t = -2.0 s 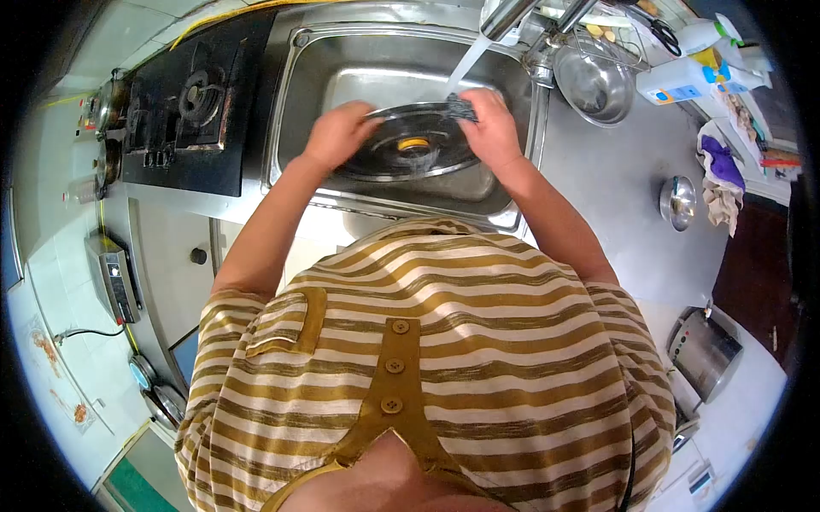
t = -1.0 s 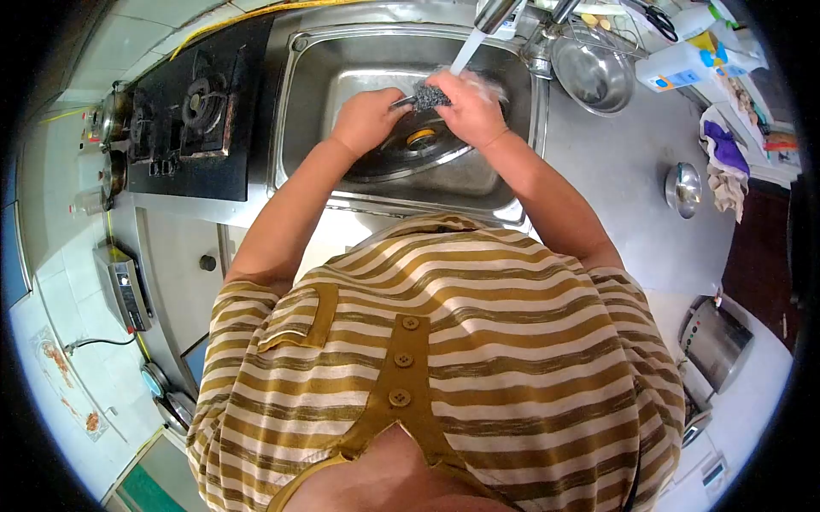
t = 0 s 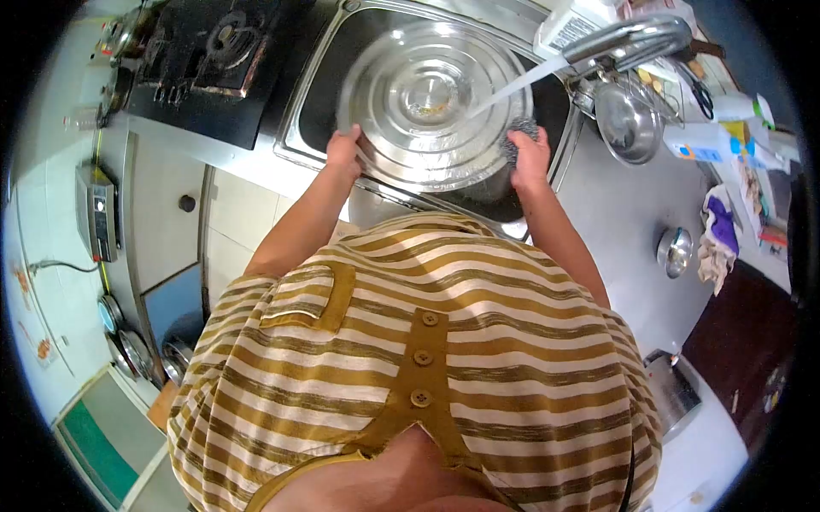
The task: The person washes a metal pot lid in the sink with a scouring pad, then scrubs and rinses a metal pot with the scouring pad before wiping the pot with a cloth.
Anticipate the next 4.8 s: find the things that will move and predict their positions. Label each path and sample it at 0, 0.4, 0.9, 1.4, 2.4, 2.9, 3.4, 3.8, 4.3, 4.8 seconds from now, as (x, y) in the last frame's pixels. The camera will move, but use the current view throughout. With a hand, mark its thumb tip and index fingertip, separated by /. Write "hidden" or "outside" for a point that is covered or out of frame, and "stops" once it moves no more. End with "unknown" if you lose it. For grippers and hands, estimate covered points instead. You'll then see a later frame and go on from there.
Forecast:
large round steel pot lid: (434, 104) (471, 98) (422, 141) (434, 149) (426, 136) (373, 107) (328, 95) (363, 136) (409, 156) (474, 330)
steel wool scouring pad: (520, 138) (535, 118) (493, 166) (451, 152) (387, 134) (533, 138) (602, 134) (632, 154) stops
left hand: (356, 124)/(355, 124) (382, 71)/(385, 89) (382, 142)/(383, 141) (391, 166)/(395, 160) (377, 141)/(385, 142) (330, 127)/(325, 107) (292, 143)/(278, 113) (285, 156)/(278, 121) (304, 115)/(324, 115) (397, 211)/(420, 219)
right hand: (510, 132)/(521, 123) (532, 122)/(546, 110) (499, 184)/(496, 150) (384, 121)/(376, 99) (392, 145)/(387, 128) (530, 135)/(540, 133) (599, 114)/(599, 115) (638, 145)/(643, 141) (504, 233)/(478, 207) (452, 395)/(464, 383)

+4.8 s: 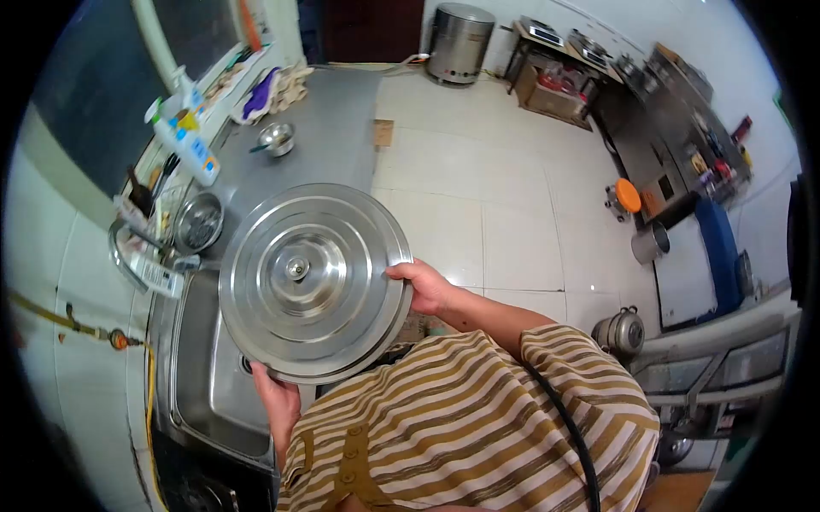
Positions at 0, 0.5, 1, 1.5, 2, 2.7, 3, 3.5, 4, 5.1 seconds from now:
large round steel pot lid: (315, 283) (517, 196) (595, 222) (631, 189) (668, 201) (667, 165) (677, 172) (686, 197) (680, 229) (658, 242)
left hand: (251, 362)/(263, 347) (365, 281)/(372, 276) (386, 251)/(388, 255) (525, 124)/(522, 130) (637, 144)/(636, 151) (650, 134)/(651, 138) (668, 147)/(668, 149) (682, 179)/(682, 181) (688, 188)/(689, 186) (689, 195)/(690, 196)
right hand: (389, 270)/(379, 265) (571, 229)/(563, 223) (619, 256)/(614, 254) (646, 219)/(643, 219) (674, 225)/(673, 226) (683, 179)/(685, 170) (693, 200)/(688, 205) (687, 221)/(685, 222) (679, 247)/(679, 247) (655, 256)/(654, 258)

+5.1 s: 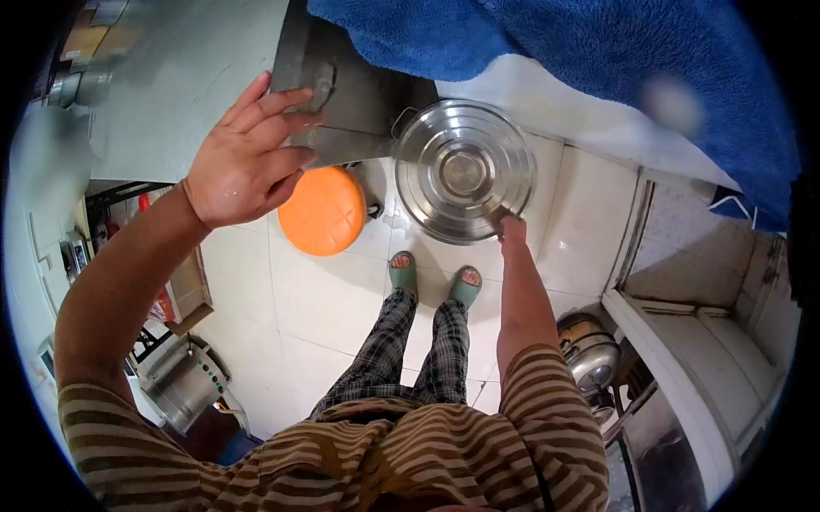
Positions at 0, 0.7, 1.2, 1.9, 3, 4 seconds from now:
left hand: (290, 166)/(301, 161) (293, 181)/(297, 170) (317, 189)/(323, 166) (324, 420)/(322, 413) (415, 472)/(416, 468) (444, 455)/(446, 451)
right hand: (503, 215)/(506, 211) (488, 292)/(503, 273) (546, 419)/(549, 417) (573, 365)/(577, 353) (310, 370)/(318, 358) (310, 427)/(309, 417)

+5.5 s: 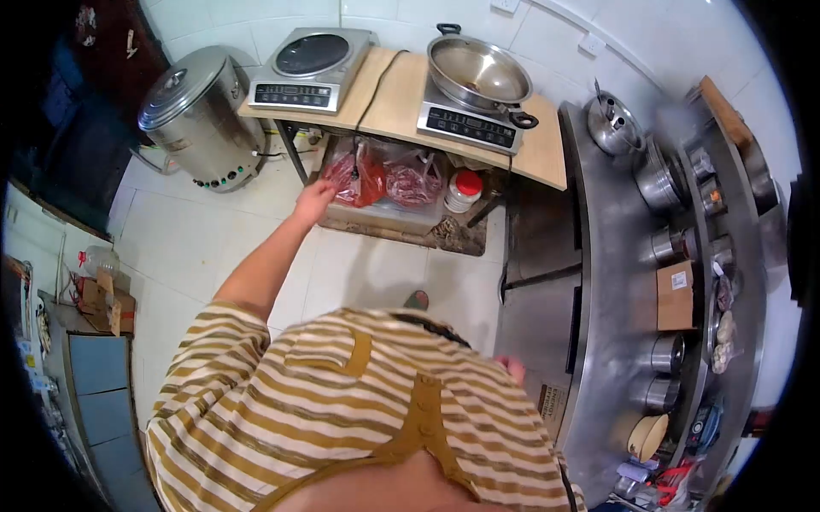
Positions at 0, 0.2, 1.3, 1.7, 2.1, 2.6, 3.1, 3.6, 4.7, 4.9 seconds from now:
steel pot with two black handles: (479, 73) (479, 73) (477, 73) (475, 86) (466, 78) (301, 210) (249, 332) (228, 384) outside (164, 511)
left hand: (331, 191)/(333, 189) (360, 151)/(364, 150) (440, 14)/(433, 24) (442, 26)/(441, 30) (408, 3)/(406, 8) (158, 214)/(163, 218) (168, 413)/(180, 419) (202, 480)/(206, 476) outside outside
right hand: (512, 354)/(507, 353) (543, 273)/(537, 272) (530, 121)/(528, 124) (532, 125)/(529, 128) (547, 116)/(546, 120) (438, 152)/(441, 160) (323, 246)/(328, 249) (231, 276)/(235, 276) (133, 457)/(135, 454) (113, 451)/(115, 449)

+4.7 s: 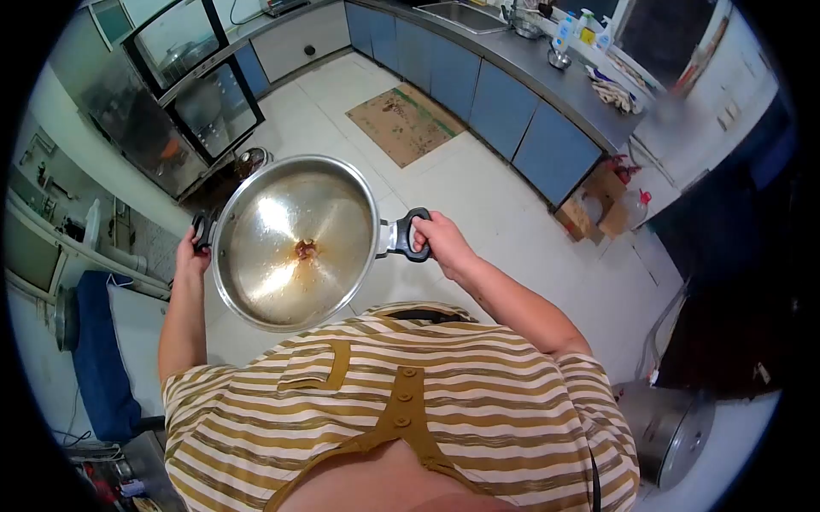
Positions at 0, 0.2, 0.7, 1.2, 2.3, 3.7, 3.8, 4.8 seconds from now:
steel pot with two black handles: (296, 242) (329, 178) (385, 86) (373, 49) (450, 3) (470, 18) stops
left hand: (191, 223)/(201, 227) (221, 165)/(230, 173) (276, 94)/(282, 100) (286, 65)/(290, 68) outside (472, 1)/(473, 3) (456, 5)/(455, 8) (447, 20)/(447, 24)
right hand: (415, 219)/(416, 226) (442, 165)/(443, 171) (466, 80)/(468, 85) (437, 41)/(439, 44) (480, 19)/(479, 21) (452, 20)/(450, 24) (452, 22)/(448, 27) (503, 12)/(504, 15)

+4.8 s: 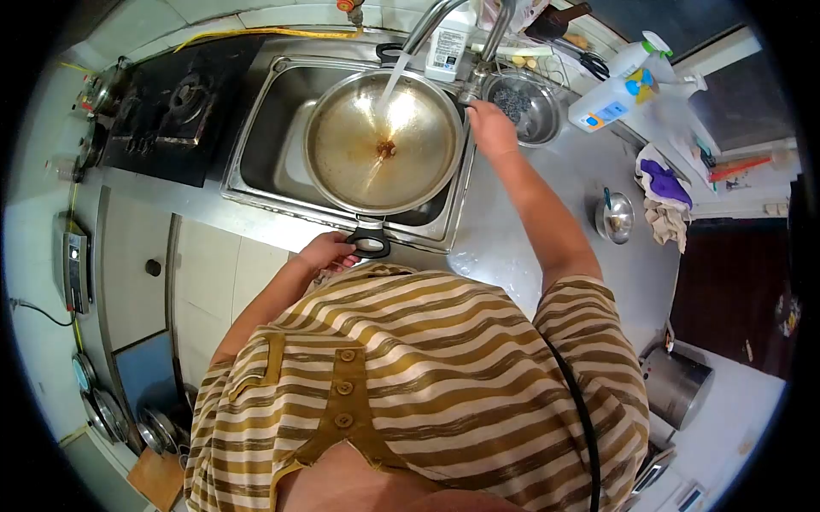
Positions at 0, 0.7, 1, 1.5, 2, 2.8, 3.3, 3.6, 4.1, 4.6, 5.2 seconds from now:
steel wool scouring pad: (510, 104) (507, 107) (532, 120) (390, 140) (328, 163) (364, 142) (316, 158) (336, 99) (381, 86) (399, 82) (360, 202)
left hand: (355, 247)/(356, 247) (332, 216)/(329, 215) (325, 187)/(320, 183) (329, 184)/(317, 165) (326, 182)/(309, 164) (325, 184)/(306, 163) (325, 184)/(305, 165) (327, 182)/(307, 164) (326, 184)/(306, 164) (326, 184)/(306, 165) (305, 163)/(322, 166)
right hand: (476, 108)/(476, 105) (509, 111)/(509, 99) (523, 130)/(526, 114) (402, 146)/(388, 128) (349, 182)/(327, 168) (376, 160)/(362, 146) (312, 150)/(320, 146) (329, 86)/(343, 92) (394, 76)/(386, 85) (409, 95)/(402, 91) (358, 204)/(356, 192)

